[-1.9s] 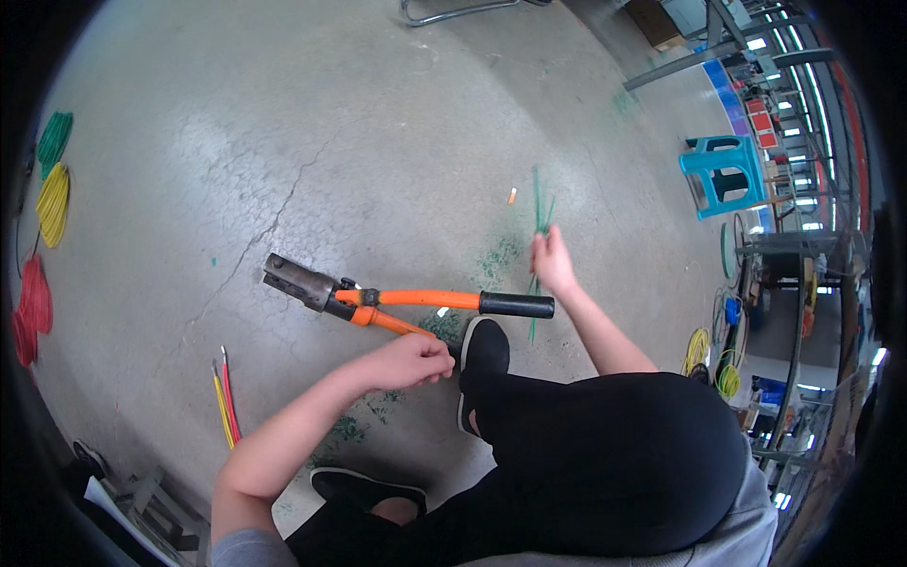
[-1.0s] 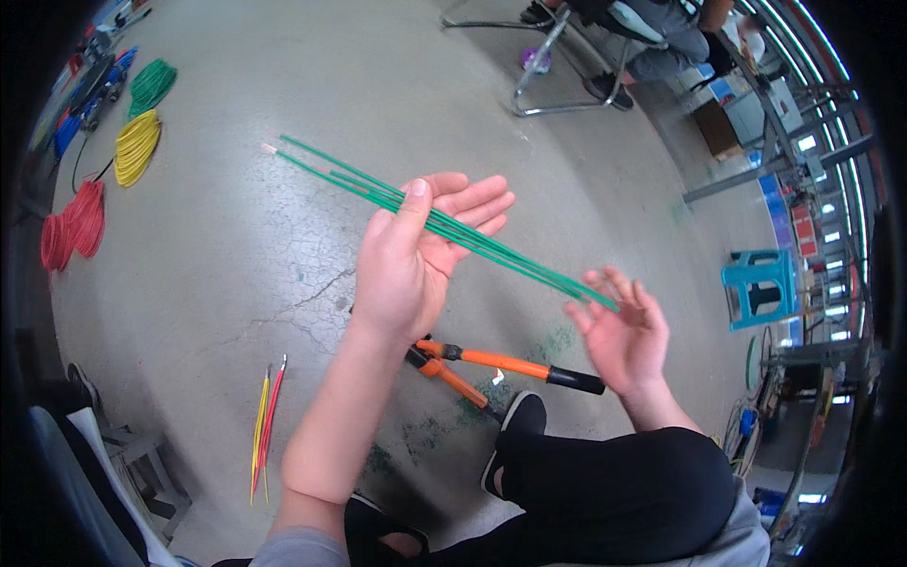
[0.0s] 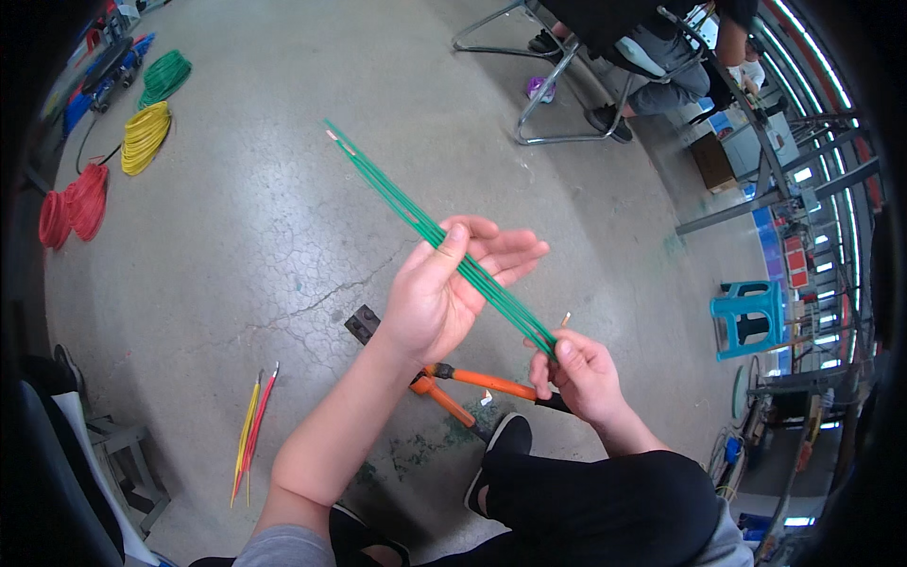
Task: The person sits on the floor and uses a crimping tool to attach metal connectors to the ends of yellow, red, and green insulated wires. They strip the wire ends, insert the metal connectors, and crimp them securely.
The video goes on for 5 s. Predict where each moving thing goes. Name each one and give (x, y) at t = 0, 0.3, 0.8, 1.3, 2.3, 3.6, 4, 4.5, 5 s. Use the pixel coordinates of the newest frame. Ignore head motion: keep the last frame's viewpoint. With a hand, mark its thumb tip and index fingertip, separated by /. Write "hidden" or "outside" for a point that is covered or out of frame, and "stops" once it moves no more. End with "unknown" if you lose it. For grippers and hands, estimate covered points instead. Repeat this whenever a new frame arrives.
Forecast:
bunch of green insulated wires: (446, 248) (469, 250) (476, 246) (512, 277) (512, 309) (497, 343) (482, 354) stops
left hand: (457, 224)/(499, 228) (481, 241)/(519, 238) (474, 236)/(505, 254) (513, 292)/(536, 311) (515, 304)/(541, 320) (493, 268)/(525, 277) (493, 272)/(520, 278) (491, 277)/(507, 289) (507, 303)/(521, 312)
right hand: (562, 341)/(531, 348) (556, 353)/(539, 354) (591, 298)/(572, 264) (568, 104)/(547, 72) (536, 173)/(513, 134) (540, 178)/(534, 193) (507, 206)/(503, 218) (489, 225)/(481, 237) (518, 185)/(511, 195)

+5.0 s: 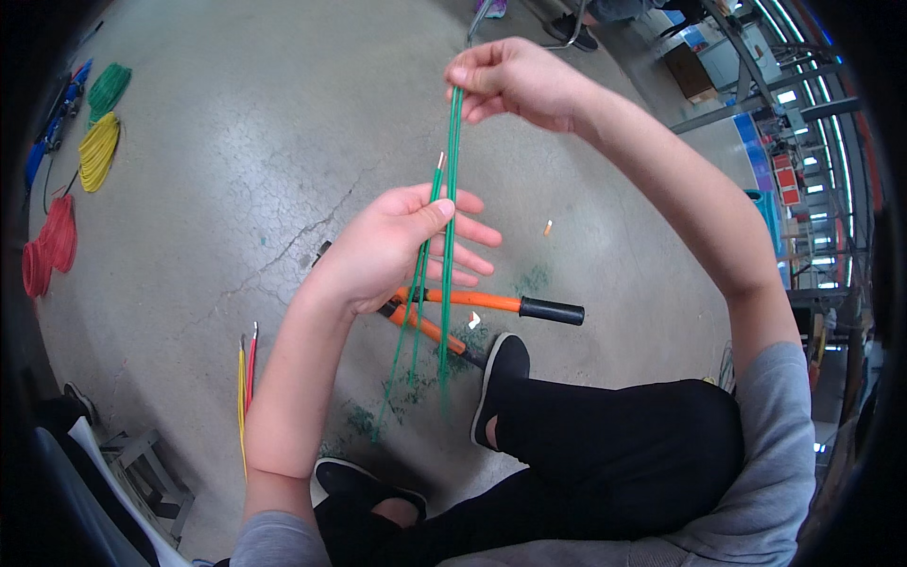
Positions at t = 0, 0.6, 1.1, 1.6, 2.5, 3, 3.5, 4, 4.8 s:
bunch of green insulated wires: (435, 269) (447, 270) (447, 273) (441, 287) (438, 297) (441, 313) (434, 330) (437, 332) (431, 322)
left hand: (453, 197)/(476, 208) (475, 235)/(486, 253) (471, 218)/(489, 230) (458, 201)/(478, 213) (451, 190)/(472, 199) (448, 197)/(467, 205) (443, 201)/(467, 209) (440, 203)/(467, 215) (434, 209)/(454, 218)
right hand: (450, 74)/(447, 88) (500, 38)/(486, 49) (487, 66)/(479, 76) (455, 150)/(460, 156) (452, 163)/(436, 148) (443, 171)/(433, 171) (437, 178)/(424, 179) (433, 182)/(416, 180) (427, 185)/(416, 185)

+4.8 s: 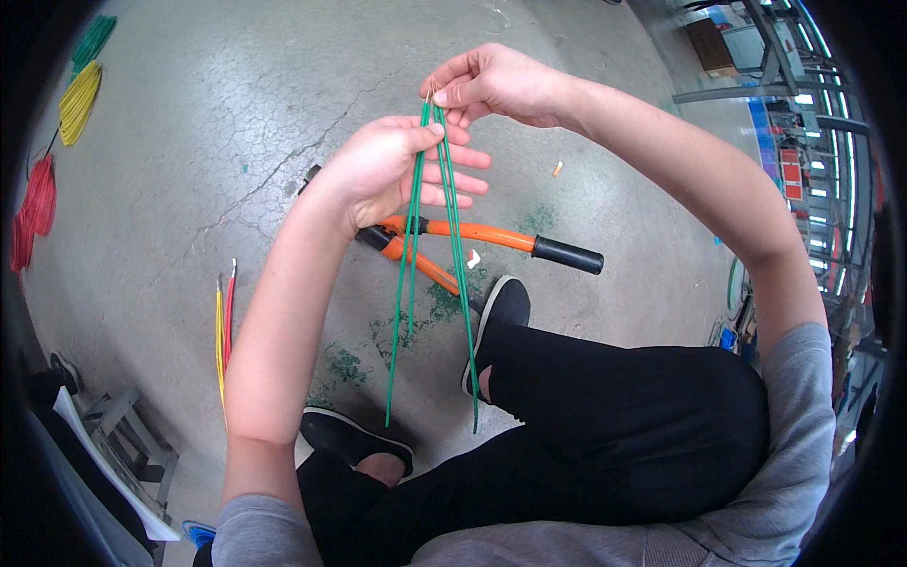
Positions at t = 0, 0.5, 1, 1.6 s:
bunch of green insulated wires: (431, 255) (423, 243) (429, 234) (431, 223)
left hand: (444, 122)/(466, 136) (447, 127)/(459, 142) (458, 149)/(467, 169) (433, 113)/(448, 125)
right hand: (436, 98)/(423, 100) (437, 96)/(429, 103) outside (442, 59)/(441, 68)

